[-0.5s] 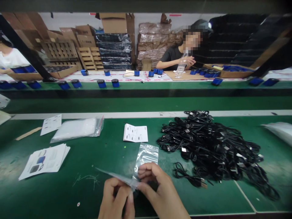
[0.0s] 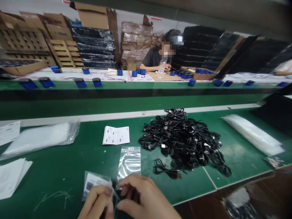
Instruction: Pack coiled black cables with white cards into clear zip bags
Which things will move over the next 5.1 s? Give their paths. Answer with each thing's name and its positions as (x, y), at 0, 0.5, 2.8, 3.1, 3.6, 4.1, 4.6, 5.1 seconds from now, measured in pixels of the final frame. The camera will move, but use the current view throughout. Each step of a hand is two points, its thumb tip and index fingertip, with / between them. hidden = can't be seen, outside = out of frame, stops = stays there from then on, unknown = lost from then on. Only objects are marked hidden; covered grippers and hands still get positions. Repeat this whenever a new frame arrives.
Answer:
clear zip bag: (97, 185) (99, 182) (107, 194) (108, 206) (109, 205) (110, 205) (113, 205) (117, 205)
white printed card: (98, 186) (98, 182) (105, 194) (106, 200) (109, 211) (110, 211) (112, 215) (117, 211)
coiled black cable: (167, 170) (141, 183) (113, 198) (104, 207) (105, 210) (108, 209) (113, 206) (116, 207)
right hand: (125, 199)/(120, 190) (143, 193)/(139, 196) (122, 187)/(121, 197) (123, 194)/(115, 204) (125, 187)/(126, 199) (123, 183)/(122, 191) (111, 189)/(117, 204) (124, 181)/(124, 191)

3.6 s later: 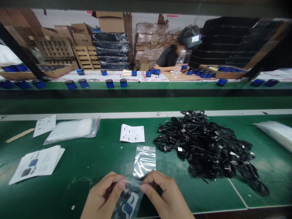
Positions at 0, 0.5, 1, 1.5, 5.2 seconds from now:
clear zip bag: (129, 198) (130, 197) (132, 199) (135, 199) hidden
white printed card: (128, 203) (130, 203) (131, 207) (136, 204) hidden
coiled black cable: (124, 201) (126, 201) (130, 198) (133, 201) hidden
clear zip bag: (145, 161) (145, 161) (145, 161) (145, 161) (125, 171)
left hand: (125, 180)/(126, 188) (121, 176)/(122, 184) (120, 179)/(121, 182) (128, 181)/(129, 189) (130, 187)/(128, 199)
right hand: (143, 184)/(144, 195) (141, 180)/(140, 187) (130, 183)/(135, 198) (142, 178)/(142, 187) (133, 194)/(131, 195)

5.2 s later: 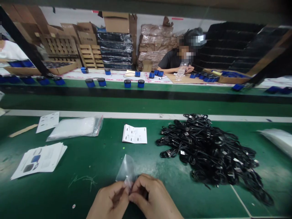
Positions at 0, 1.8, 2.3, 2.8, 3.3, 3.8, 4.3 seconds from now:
clear zip bag: (127, 172) (117, 182) (107, 167) (96, 160) (96, 165) (102, 160) (110, 168)
white printed card: hidden (134, 134) (139, 175) (118, 195) (118, 191) (130, 189) (132, 181)
left hand: (132, 189)/(130, 201) (123, 186)/(124, 198) (114, 167)/(119, 176) (98, 166)/(101, 178) (97, 170)/(101, 178) (105, 166)/(107, 177) (123, 177)/(125, 183)
right hand: (135, 196)/(133, 197) (122, 130)/(132, 125) (143, 168)/(143, 178) (124, 198)/(120, 182) (118, 204)/(119, 208) (130, 191)/(126, 200) (140, 188)/(128, 175)

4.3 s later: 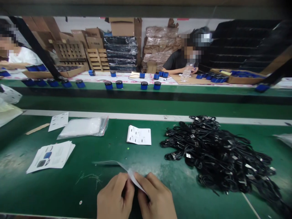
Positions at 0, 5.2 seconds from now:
clear zip bag: (115, 167) (142, 202)
white printed card: (136, 181) (139, 209)
right hand: (145, 188)/(132, 175) (151, 186)/(149, 197)

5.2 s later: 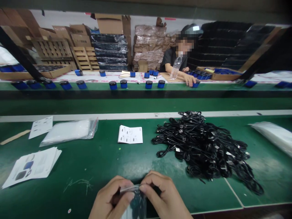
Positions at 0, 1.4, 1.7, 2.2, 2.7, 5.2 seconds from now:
white printed card: (130, 209) (123, 210) (125, 210) (125, 209) (126, 213) hidden
right hand: (141, 183)/(141, 195) (138, 188)/(136, 194) (139, 190)/(136, 196) (141, 188)/(140, 197) (139, 191)/(138, 200) (125, 177)/(125, 182)

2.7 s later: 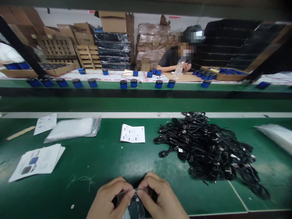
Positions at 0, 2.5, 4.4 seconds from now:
left hand: (132, 188)/(132, 199) (95, 149)/(100, 138) (86, 137)/(80, 124)
right hand: (141, 190)/(140, 199) (127, 175)/(127, 181) (86, 120)/(89, 119)

